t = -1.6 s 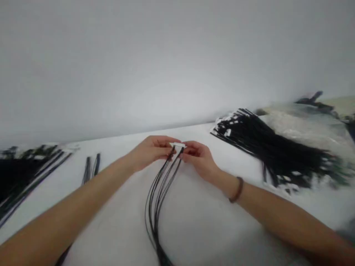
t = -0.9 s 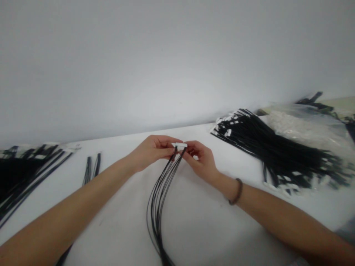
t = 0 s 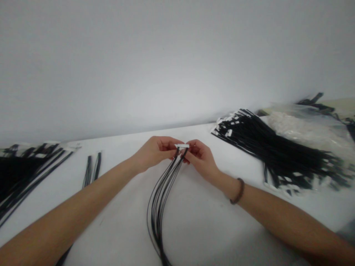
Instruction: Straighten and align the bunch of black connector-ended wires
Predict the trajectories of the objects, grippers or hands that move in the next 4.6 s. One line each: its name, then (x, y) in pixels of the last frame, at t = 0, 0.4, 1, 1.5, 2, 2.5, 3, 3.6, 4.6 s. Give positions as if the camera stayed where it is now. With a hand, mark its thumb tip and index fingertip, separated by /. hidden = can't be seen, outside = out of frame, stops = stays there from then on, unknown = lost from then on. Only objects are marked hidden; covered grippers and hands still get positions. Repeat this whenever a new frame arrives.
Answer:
black wire bunch with white connectors: (159, 199) (160, 197) (158, 181) (144, 173) (143, 174) (155, 192) (166, 195) (175, 181) (161, 191)
left hand: (181, 152)/(186, 146) (181, 148)/(187, 140) (153, 109)/(153, 97) (108, 101)/(115, 100) (116, 107)/(116, 104) (138, 118)/(139, 116) (142, 135)/(143, 136) (143, 134)/(140, 137) (143, 125)/(142, 128)
right hand: (183, 152)/(186, 149) (174, 168)/(170, 165) (159, 228)/(151, 228) (164, 212)/(159, 219) (157, 228)/(158, 232) (166, 264)/outside outside/(168, 260) (180, 236)/(176, 227) outside/(167, 259)

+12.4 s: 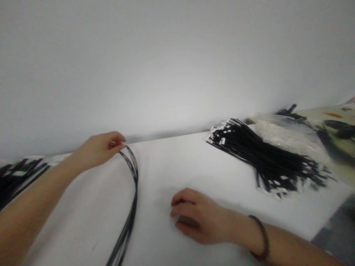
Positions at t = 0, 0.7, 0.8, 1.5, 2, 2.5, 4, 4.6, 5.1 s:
black wire bunch with white connectors: (134, 205) (159, 191) (159, 186) (170, 162) (147, 209) (147, 213) (145, 215) (171, 205) (142, 218)
left hand: (127, 148)/(125, 146) (128, 150)/(126, 151) (130, 149)/(127, 150) (135, 141)/(135, 144) (132, 145)/(129, 148) (136, 151)/(135, 155) (136, 151)/(136, 154) (160, 181)/(160, 185) (143, 157)/(142, 160)
right hand: (182, 229)/(171, 221) outside/(186, 253) (186, 265)/(185, 246) (183, 235)/(186, 235) outside outside outside (169, 265)/(175, 252) outside

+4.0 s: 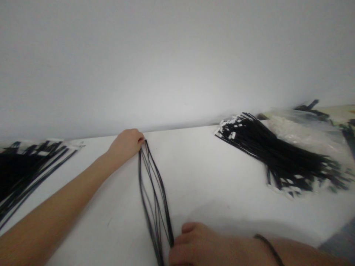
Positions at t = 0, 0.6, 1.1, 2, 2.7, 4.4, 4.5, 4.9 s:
black wire bunch with white connectors: (154, 199) (179, 193) (152, 201) (154, 208) (154, 205) (154, 208) (149, 198) (156, 217)
left hand: (145, 140)/(144, 142) (168, 169)/(168, 173) (152, 146)/(150, 148) (147, 142)/(145, 144) (154, 144)/(152, 147) (150, 143)/(147, 142) (149, 144)/(146, 143) (153, 148)/(149, 147)
right hand: outside (177, 246)/(182, 235) outside unknown

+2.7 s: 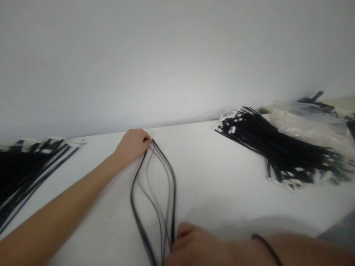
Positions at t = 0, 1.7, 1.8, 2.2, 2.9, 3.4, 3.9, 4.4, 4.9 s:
black wire bunch with white connectors: (154, 198) (154, 201) (150, 191) (157, 210) (164, 206) (164, 197) (167, 194) (168, 195) (169, 191)
left hand: (153, 140)/(151, 143) (150, 139)/(146, 138) (149, 140)/(145, 139) (152, 144)/(149, 143) (160, 139)/(161, 140) (163, 135)/(164, 133) (159, 141)/(164, 134) stops

